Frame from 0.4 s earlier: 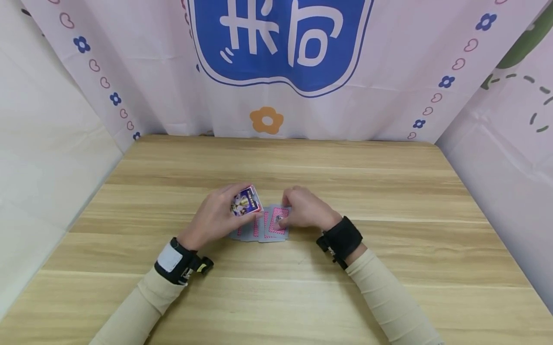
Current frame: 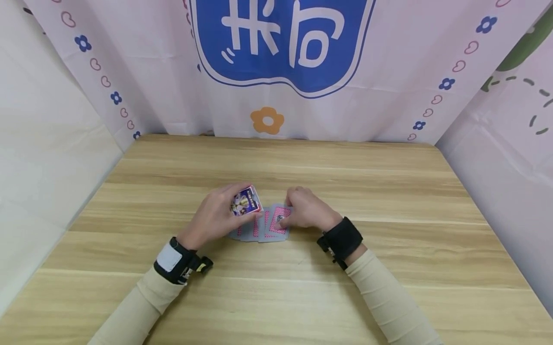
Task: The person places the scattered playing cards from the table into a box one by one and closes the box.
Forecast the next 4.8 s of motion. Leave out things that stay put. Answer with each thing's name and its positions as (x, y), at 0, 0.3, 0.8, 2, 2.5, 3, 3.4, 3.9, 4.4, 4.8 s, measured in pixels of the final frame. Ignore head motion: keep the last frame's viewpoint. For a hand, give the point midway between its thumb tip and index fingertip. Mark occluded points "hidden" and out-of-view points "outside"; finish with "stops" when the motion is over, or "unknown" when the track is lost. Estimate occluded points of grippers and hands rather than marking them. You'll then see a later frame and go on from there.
pink-backed playing card: (278, 221) (282, 211) (283, 197) (272, 187) (264, 194) (260, 196) (259, 196) (257, 197) hidden hidden
right hand: (276, 216) (276, 215) (277, 188) (270, 178) (260, 188) (257, 196) (255, 196) (251, 199) (254, 199) (264, 209)

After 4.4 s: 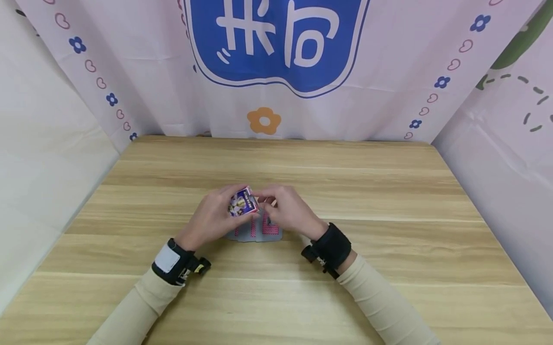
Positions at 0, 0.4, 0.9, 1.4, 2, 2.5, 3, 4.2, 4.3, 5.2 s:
pink-backed playing card: (270, 225) (270, 225) (273, 223) (274, 216) (274, 188) (268, 189) (264, 192) (255, 196) (254, 196) hidden
right hand: (250, 200) (261, 209) (267, 219) (269, 215) (269, 179) (264, 183) (259, 188) (252, 198) stops

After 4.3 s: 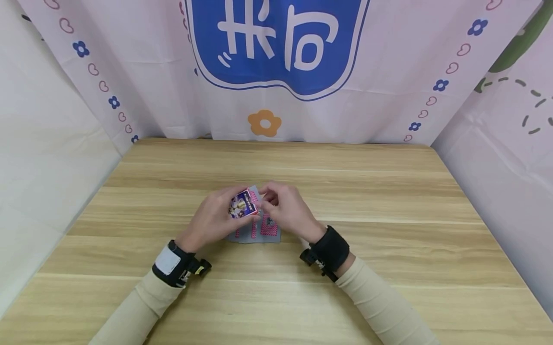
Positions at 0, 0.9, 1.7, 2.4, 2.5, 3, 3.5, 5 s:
pink-backed playing card: (269, 225) (269, 225) (270, 222) (272, 206) (275, 197) (272, 189) (263, 194) hidden
right hand: (251, 199) (254, 198) (265, 213) (266, 194) (271, 185) (270, 179) (262, 190) (251, 207)

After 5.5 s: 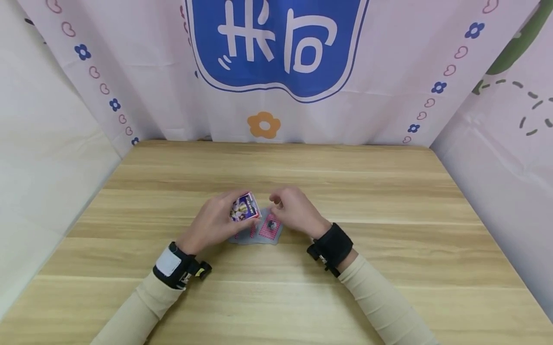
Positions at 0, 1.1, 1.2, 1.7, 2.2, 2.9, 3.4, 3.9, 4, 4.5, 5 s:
pink-backed playing card: (270, 226) (274, 220) (271, 217) (273, 197) (265, 197) (258, 203) (257, 205) hidden hidden hidden hidden
right hand: (261, 205) (266, 215) (264, 210) (266, 188) (260, 192) (256, 200) (252, 205) (249, 208) (251, 208) (270, 221) (269, 222)

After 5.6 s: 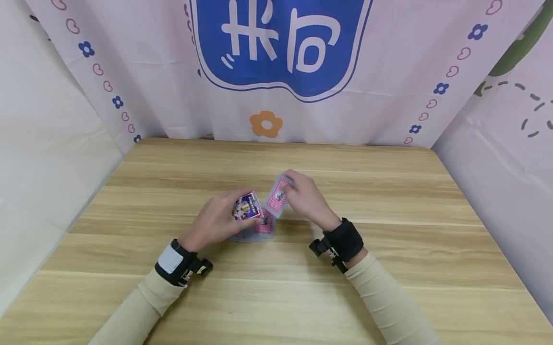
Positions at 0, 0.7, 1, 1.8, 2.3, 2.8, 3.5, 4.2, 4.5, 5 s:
pink-backed playing card: (278, 196) (270, 194) (265, 197) (260, 202) (259, 204) hidden hidden hidden hidden hidden
pink-backed playing card: (265, 224) (265, 224) (265, 224) (265, 224) (265, 224) (265, 224) (266, 220) (277, 212) (279, 209) (279, 206)
right hand: (273, 181) (267, 184) (263, 194) (259, 201) (256, 204) (254, 208) (261, 212) (270, 210) (271, 205) (274, 199)

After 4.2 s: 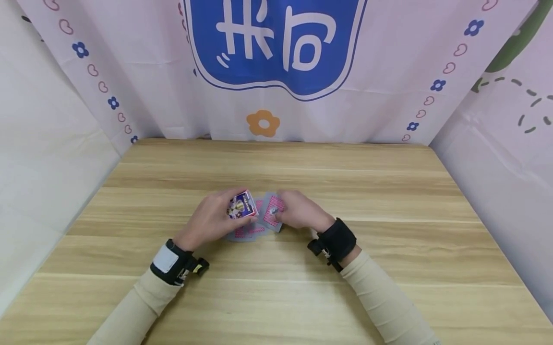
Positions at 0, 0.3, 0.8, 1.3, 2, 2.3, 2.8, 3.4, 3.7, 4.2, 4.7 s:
purple playing card box: (241, 206) (241, 206) (240, 206) (241, 207) (238, 200) (232, 188) (237, 195) (235, 194) (232, 189) (232, 190) (234, 196)
pink-backed playing card: (274, 212) (276, 209) (276, 206) (270, 197) (255, 197) (251, 187) (250, 192) hidden hidden hidden hidden
left hand: (243, 205) (243, 205) (244, 205) (247, 207) (242, 200) (238, 190) (241, 198) (239, 196) (235, 191) (235, 193) (237, 199)
right hand: (267, 210) (268, 205) (271, 199) (264, 188) (258, 189) (253, 183) (245, 192) (243, 193) (259, 193) (272, 210) (272, 210)

